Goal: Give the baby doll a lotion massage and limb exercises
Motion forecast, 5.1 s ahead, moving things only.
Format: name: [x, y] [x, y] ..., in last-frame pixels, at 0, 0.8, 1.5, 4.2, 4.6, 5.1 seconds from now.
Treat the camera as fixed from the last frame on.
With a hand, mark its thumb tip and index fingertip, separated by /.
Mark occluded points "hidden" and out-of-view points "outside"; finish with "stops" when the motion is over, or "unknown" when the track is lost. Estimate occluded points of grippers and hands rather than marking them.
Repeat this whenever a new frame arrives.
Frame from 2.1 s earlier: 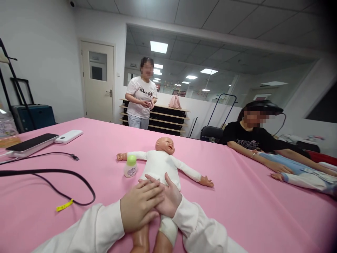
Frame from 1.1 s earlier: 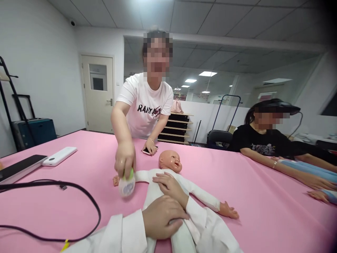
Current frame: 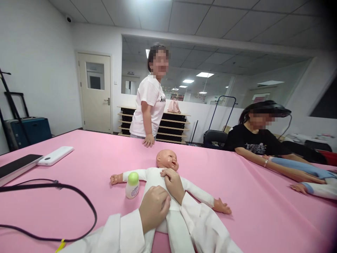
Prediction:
baby doll with white cloth body: [162, 186] [162, 187] [164, 188] [164, 204] [163, 192] [162, 192]
left hand: [168, 198]/[172, 204] [165, 200]/[171, 204] [169, 208]/[177, 212] unknown
right hand: [166, 176]/[160, 178] [167, 177]/[161, 176] [169, 183]/[160, 178] [156, 188]/[148, 185] [158, 183]/[150, 183] [170, 178]/[163, 177]

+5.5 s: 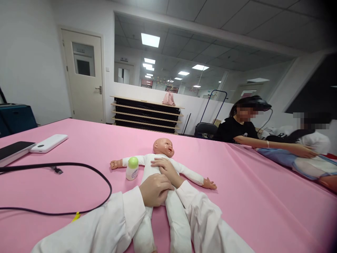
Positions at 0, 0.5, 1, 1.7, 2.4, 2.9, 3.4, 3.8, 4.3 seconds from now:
left hand: [167, 190]/[174, 191] [164, 187]/[172, 191] [163, 183]/[169, 184] [165, 186]/[171, 192] [163, 183]/[172, 187] [164, 186]/[171, 190] [162, 184]/[170, 187] [167, 189]/[175, 193] [165, 190]/[174, 193]
right hand: [160, 165]/[152, 166] [162, 167]/[155, 169] [164, 165]/[159, 168] [162, 167]/[154, 168] [165, 164]/[158, 163] [164, 166]/[156, 165] [165, 164]/[158, 162] [163, 166]/[155, 166] [163, 167]/[156, 169]

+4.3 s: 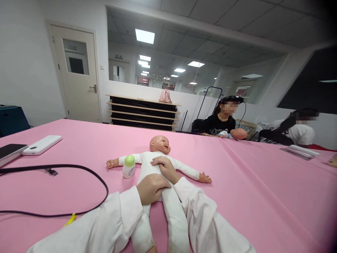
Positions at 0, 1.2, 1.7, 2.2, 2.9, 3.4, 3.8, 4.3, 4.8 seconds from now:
small lotion bottle with green cap: [129, 167] [129, 167] [129, 167] [129, 167] [129, 167] [129, 167] [129, 167] [129, 167] [117, 166]
left hand: [162, 186]/[170, 188] [160, 182]/[165, 188] [158, 180]/[164, 186] [157, 178]/[166, 179] [159, 174]/[162, 169] [156, 167]/[160, 165] [155, 168]/[156, 160] [151, 166]/[153, 159] [144, 162]/[146, 154]
right hand: [160, 164]/[152, 166] [160, 164]/[151, 165] [160, 163]/[154, 166] [162, 160]/[154, 157] [162, 167]/[157, 160] [164, 168]/[159, 161] [165, 168]/[161, 160] [166, 167]/[163, 159] [172, 165]/[170, 155]

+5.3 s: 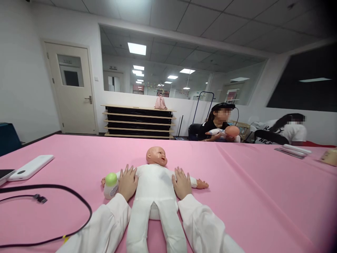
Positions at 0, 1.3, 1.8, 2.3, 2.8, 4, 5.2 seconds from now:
left hand: [136, 176]/[137, 169] [138, 178]/[141, 170] [131, 177]/[131, 166] [130, 180]/[133, 170] [133, 173]/[135, 163] outside/[155, 248] [141, 241]/[148, 218]
right hand: [173, 176]/[174, 168] [169, 181]/[166, 172] [178, 178]/[181, 169] [178, 180]/[178, 173] [180, 176]/[178, 168] outside/[151, 248] [167, 241]/[160, 214]

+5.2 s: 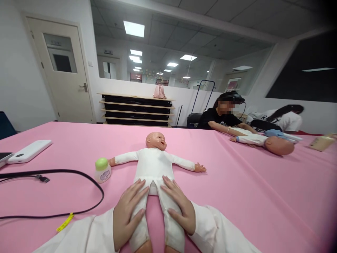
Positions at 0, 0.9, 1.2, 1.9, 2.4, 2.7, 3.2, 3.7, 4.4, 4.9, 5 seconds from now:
left hand: [144, 210]/[150, 192] [144, 210]/[153, 197] [143, 236]/[153, 236] [147, 225]/[155, 225] [139, 209]/[148, 197] [146, 219]/[154, 203] [142, 214]/[152, 213] [140, 206]/[151, 199] [141, 207]/[151, 201] [141, 206]/[151, 197] [142, 207]/[150, 193]
right hand: [168, 210]/[161, 188] [165, 212]/[157, 192] [169, 249]/[152, 234] outside/[145, 233] [169, 219]/[160, 198] [160, 247]/[149, 225] [177, 211]/[166, 195] [165, 207]/[158, 190] [165, 207]/[158, 191] [164, 210]/[158, 192] [163, 216]/[156, 200]

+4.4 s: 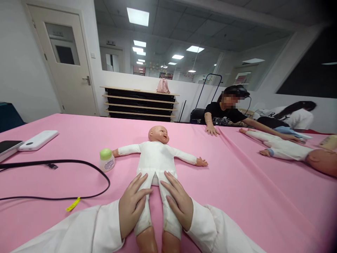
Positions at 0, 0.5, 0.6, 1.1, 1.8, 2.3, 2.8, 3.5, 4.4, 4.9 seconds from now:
left hand: [143, 195]/[153, 189] [144, 194]/[153, 186] [145, 194]/[152, 182] [144, 190]/[150, 174] [137, 228]/[153, 216] [151, 218]/[161, 204] [147, 208]/[156, 190] [142, 196]/[147, 177] [148, 203]/[156, 196] [137, 202]/[145, 203]
right hand: [167, 195]/[160, 181] [166, 198]/[160, 182] [165, 203]/[158, 189] [167, 214]/[155, 197] [173, 242]/[155, 226] [168, 247]/[149, 228] [166, 246]/[149, 221] [168, 207]/[161, 187] [162, 227]/[151, 208] [181, 217]/[170, 199]

